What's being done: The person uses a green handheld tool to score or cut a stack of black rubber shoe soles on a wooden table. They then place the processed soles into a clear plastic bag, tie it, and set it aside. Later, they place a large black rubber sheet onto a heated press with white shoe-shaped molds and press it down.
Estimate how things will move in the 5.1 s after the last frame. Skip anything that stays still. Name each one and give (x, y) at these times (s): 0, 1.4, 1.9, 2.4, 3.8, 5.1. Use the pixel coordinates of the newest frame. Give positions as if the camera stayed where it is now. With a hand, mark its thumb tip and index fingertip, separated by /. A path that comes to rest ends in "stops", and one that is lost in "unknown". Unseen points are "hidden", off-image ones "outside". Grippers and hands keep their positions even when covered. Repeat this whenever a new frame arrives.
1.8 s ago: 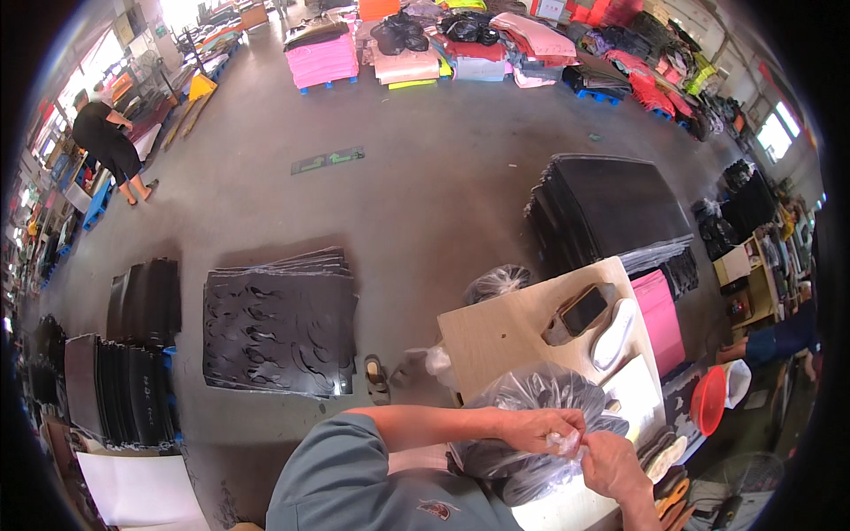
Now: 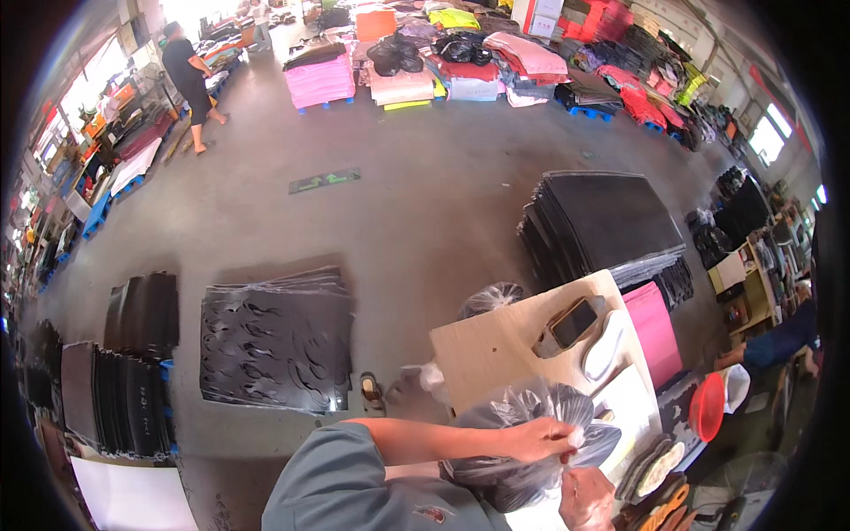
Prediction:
left hand: (575, 445)/(569, 453) (567, 460)/(551, 463) (553, 468)/(557, 462) (550, 465)/(560, 460) (560, 458)/(567, 451) (543, 456)/(560, 452)
right hand: (568, 475)/(571, 475) (569, 470)/(573, 466) (554, 473)/(559, 466) (548, 465)/(559, 456) (556, 465)/(559, 460) (563, 461)/(563, 454)

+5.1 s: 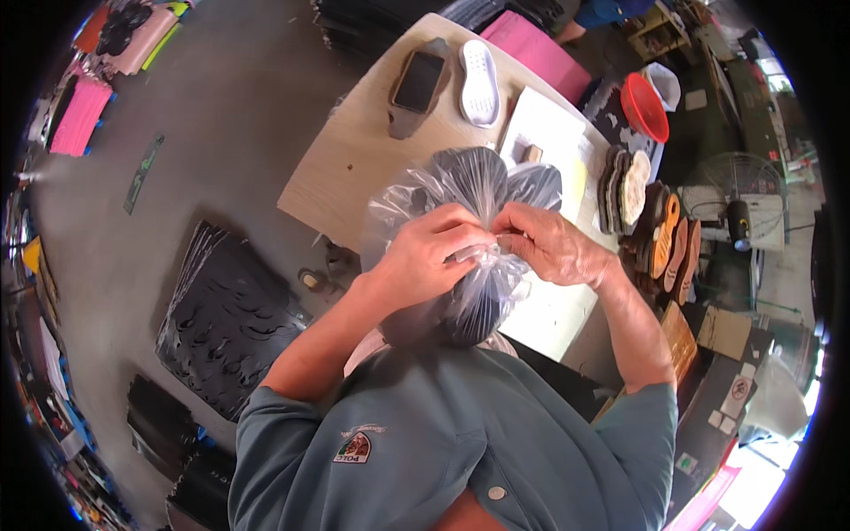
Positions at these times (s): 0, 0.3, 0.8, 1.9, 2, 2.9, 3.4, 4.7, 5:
clear plastic bag of black soles: (465, 242) (460, 242) (453, 241) (461, 248) (460, 251) (411, 247) (227, 124) (283, 77) (313, 97)
left hand: (473, 254)/(489, 241) (446, 265)/(464, 263) (431, 260)/(451, 240) (375, 260)/(398, 266) (383, 262)/(404, 273) (374, 251)/(402, 271) (232, 158)/(256, 181) (260, 100)/(262, 114) (246, 118)/(249, 128)
right hand: (504, 245)/(500, 235) (506, 241)/(505, 238) (492, 276)/(488, 232) (505, 269)/(491, 231) (497, 285)/(487, 239) (387, 305)/(395, 267) (152, 150)/(158, 108) (273, 104)/(274, 94) (301, 122)/(304, 113)

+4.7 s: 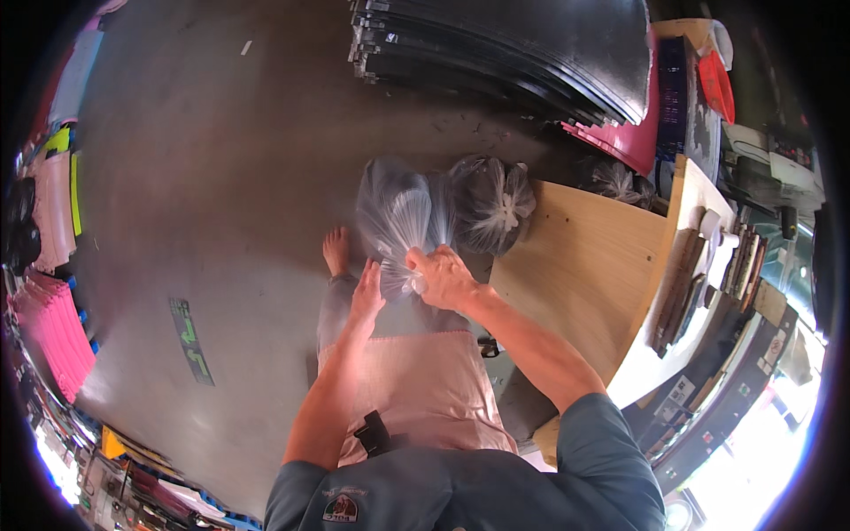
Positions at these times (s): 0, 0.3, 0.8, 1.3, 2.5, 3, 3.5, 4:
clear plastic bag of black soles: (402, 223) (421, 195) (419, 197) (418, 201) (423, 208) (423, 208) (423, 208) hidden
left hand: (375, 265)/(368, 262) (364, 293)/(361, 287) (360, 297)/(360, 293) (362, 297)/(360, 293) (343, 300)/(339, 296) (461, 370)/(452, 362) (588, 469)/(585, 469) outside
right hand: (424, 281)/(414, 264) (430, 242)/(424, 226) (429, 236)/(420, 219) (427, 240)/(425, 223) (435, 401)/(434, 393) (470, 429)/(469, 422) (465, 464)/(464, 460) (482, 454)/(481, 446)

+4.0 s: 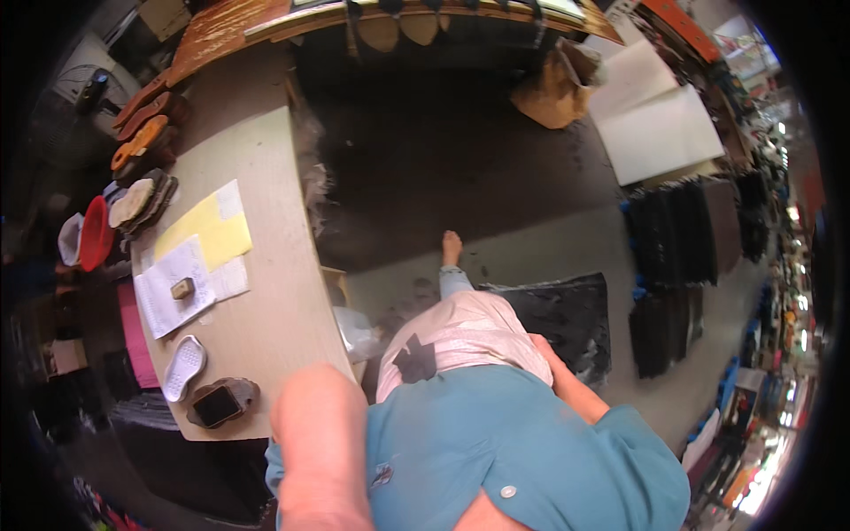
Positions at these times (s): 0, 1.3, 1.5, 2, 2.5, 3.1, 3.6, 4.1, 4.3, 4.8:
pile of black rubber scraps: hidden outside outside outside outside outside outside outside outside (605, 11)
right hand: (520, 340)/(511, 343) outside outside outside outside outside outside outside outside (589, 7)/(583, 5)

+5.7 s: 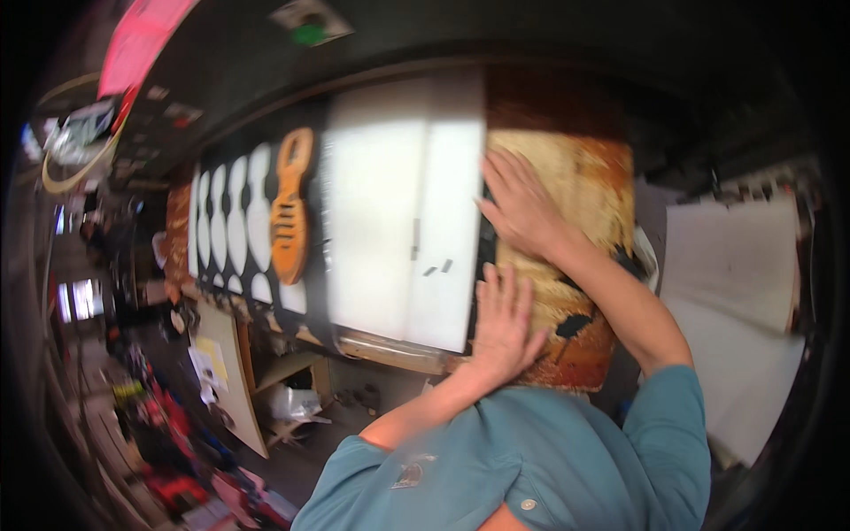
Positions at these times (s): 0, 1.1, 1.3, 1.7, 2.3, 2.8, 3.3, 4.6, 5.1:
orange sole-shaped cutting die: (290, 210) (295, 196) (297, 196) (357, 228) (402, 247) stops
black rubber sheet with sole cutouts: (252, 219) (252, 219) (252, 219) (252, 219) (261, 241) (249, 254) (262, 240) (131, 387) (238, 279)
left hand: (542, 328)/(525, 277) (291, 242)/(281, 220) (301, 247)/(285, 223) (315, 276)/(284, 235) (320, 304)/(296, 267) (308, 320)/(295, 290) (332, 296)/(321, 254) (183, 405)/(168, 393) (223, 289)/(227, 276)
right hand: (487, 205)/(483, 168) (296, 247)/(302, 198) (301, 243)/(307, 190) (348, 274)/(383, 204) (335, 273)/(335, 240) (362, 347)/(376, 328) (299, 375)/(308, 370) (80, 333)/(68, 307) (291, 291)/(296, 272)

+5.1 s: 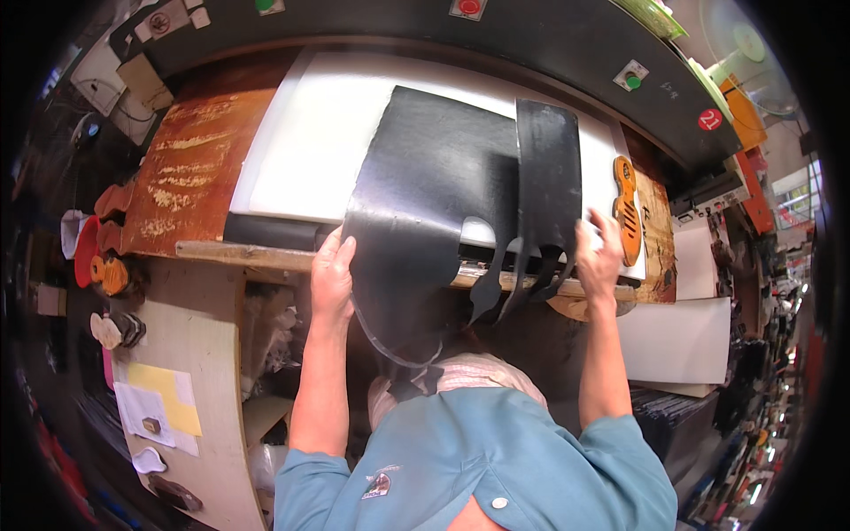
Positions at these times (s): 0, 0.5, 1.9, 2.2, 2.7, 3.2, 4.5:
orange sole-shaped cutting die: (627, 212) (627, 212) (627, 212) (627, 212) (627, 203) (626, 193) (633, 198)
black rubber sheet with sole cutouts: (458, 212) (468, 205) (502, 190) (474, 194) (484, 189) (477, 197) (473, 211)
left hand: (352, 238)/(362, 220) (344, 238)/(351, 229) (345, 197)/(350, 196) (363, 121)/(362, 127) (373, 156)/(352, 130) (362, 193)/(357, 158) (362, 166)/(356, 145)
right hand: (574, 227)/(585, 209) (530, 267)/(578, 225) (621, 203)/(617, 209) (602, 138)/(599, 145) (602, 142)/(608, 139) (616, 236)/(630, 214) (624, 268)/(627, 218)

